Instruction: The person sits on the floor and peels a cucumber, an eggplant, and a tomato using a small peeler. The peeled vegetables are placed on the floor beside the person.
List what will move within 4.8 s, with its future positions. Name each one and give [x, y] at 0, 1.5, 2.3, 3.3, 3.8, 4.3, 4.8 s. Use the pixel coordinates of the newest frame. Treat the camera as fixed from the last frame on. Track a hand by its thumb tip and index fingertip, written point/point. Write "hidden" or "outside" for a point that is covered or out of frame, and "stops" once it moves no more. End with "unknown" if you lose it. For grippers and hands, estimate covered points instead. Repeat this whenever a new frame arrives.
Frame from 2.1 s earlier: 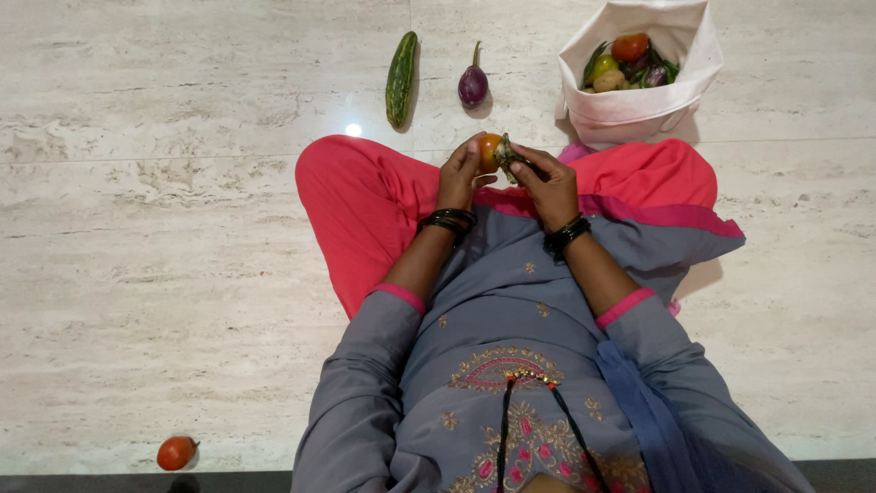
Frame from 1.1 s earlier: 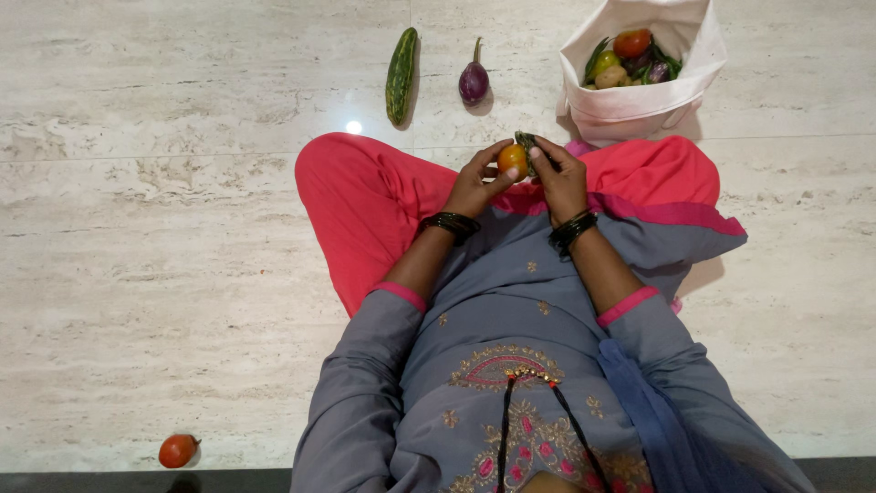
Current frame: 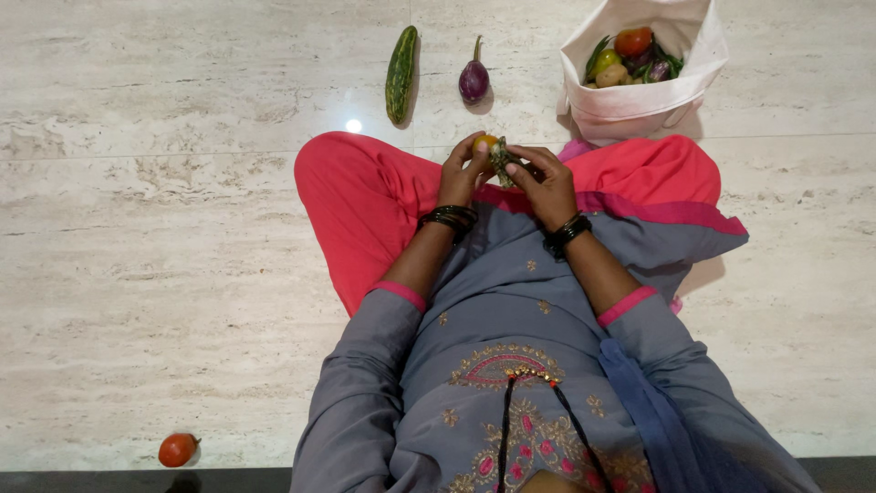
orange-yellow tomato: [486, 148] [502, 154] [508, 166] [481, 146] [507, 155] [492, 151] [479, 143]
small dark peeler with green peelings: [509, 163] [528, 154] [528, 155] [505, 168] [528, 153] [517, 156] [500, 165]
left hand: [483, 144]/[485, 133] [497, 154]/[495, 138] [499, 153]/[507, 150] [476, 145]/[474, 132] [502, 159]/[498, 143] [484, 146]/[488, 137] [475, 142]/[471, 126]
right hand: [510, 168]/[510, 148] [529, 156]/[528, 141] [528, 157]/[525, 143] [509, 175]/[507, 156] [534, 151]/[525, 140] [515, 166]/[517, 144] [506, 173]/[505, 155]

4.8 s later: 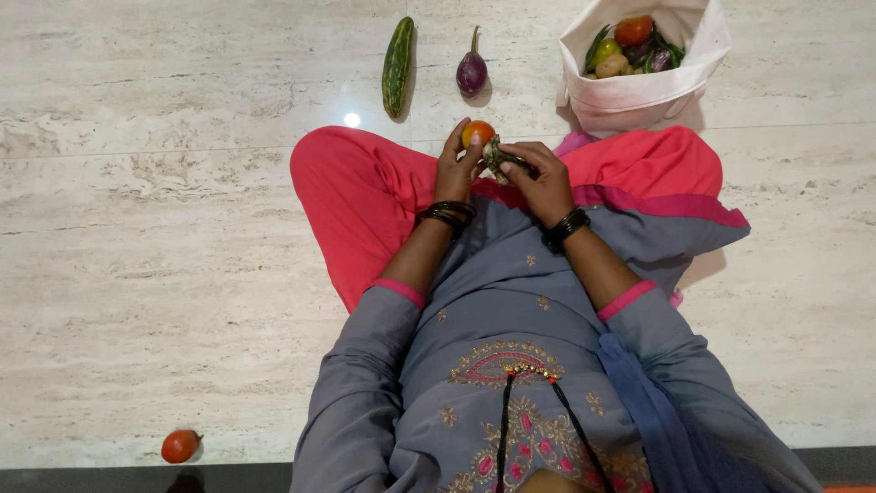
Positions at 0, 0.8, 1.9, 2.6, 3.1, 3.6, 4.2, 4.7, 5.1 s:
orange-yellow tomato: [478, 136] [478, 138] [492, 144] [498, 146] [504, 149] [481, 139] [475, 136] [510, 155] [477, 138]
small dark peeler with green peelings: [500, 157] [502, 161] [516, 148] [520, 147] [529, 148] [503, 161] [494, 170] [530, 147] [494, 163]
left hand: [474, 135]/[470, 119] [475, 135]/[473, 122] [486, 142]/[489, 129] [494, 153]/[491, 129] [501, 152]/[500, 136] [481, 137]/[483, 127] [467, 135]/[469, 125] [507, 160]/[505, 140] [471, 135]/[471, 123]
right hand: [505, 166]/[504, 147] [505, 166]/[503, 149] [518, 154]/[517, 136] [523, 150]/[522, 133] [531, 145]/[527, 132] [509, 166]/[507, 147] [501, 175]/[495, 158] [533, 145]/[530, 132] [503, 173]/[497, 154]

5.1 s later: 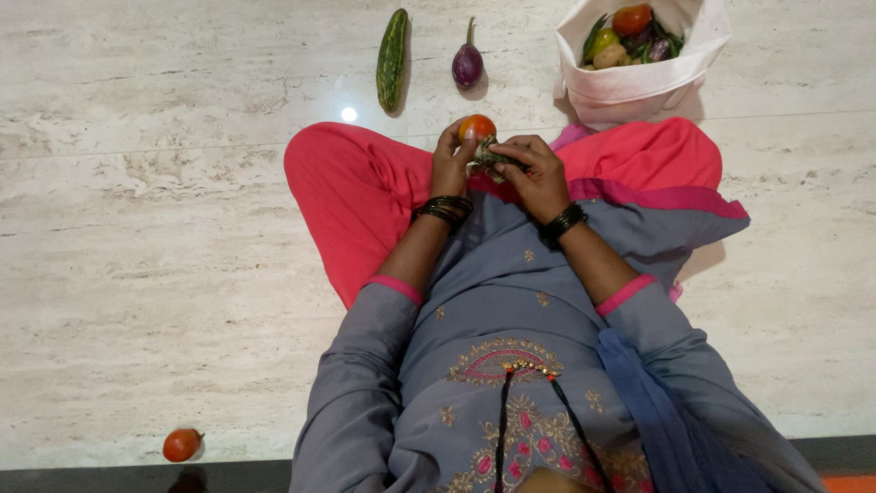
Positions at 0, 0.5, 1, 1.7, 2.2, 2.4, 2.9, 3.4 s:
orange-yellow tomato: [476, 131] [500, 142] [496, 146] [506, 147] [479, 137] [495, 145] [476, 135] [488, 142]
small dark peeler with green peelings: [493, 157] [524, 137] [519, 141] [526, 140] [502, 152] [518, 142] [499, 156] [513, 144]
left hand: [470, 129]/[470, 117] [497, 144]/[492, 119] [496, 141]/[496, 123] [494, 140]/[498, 133] [479, 132]/[481, 120] [495, 140]/[498, 131] [465, 127]/[472, 119] [477, 132]/[481, 120]
right hand: [503, 167]/[496, 147] [528, 138]/[522, 125] [521, 142]/[519, 126] [527, 138]/[523, 122] [507, 161]/[505, 137] [521, 145]/[520, 127] [503, 163]/[501, 142] [515, 150]/[513, 132]

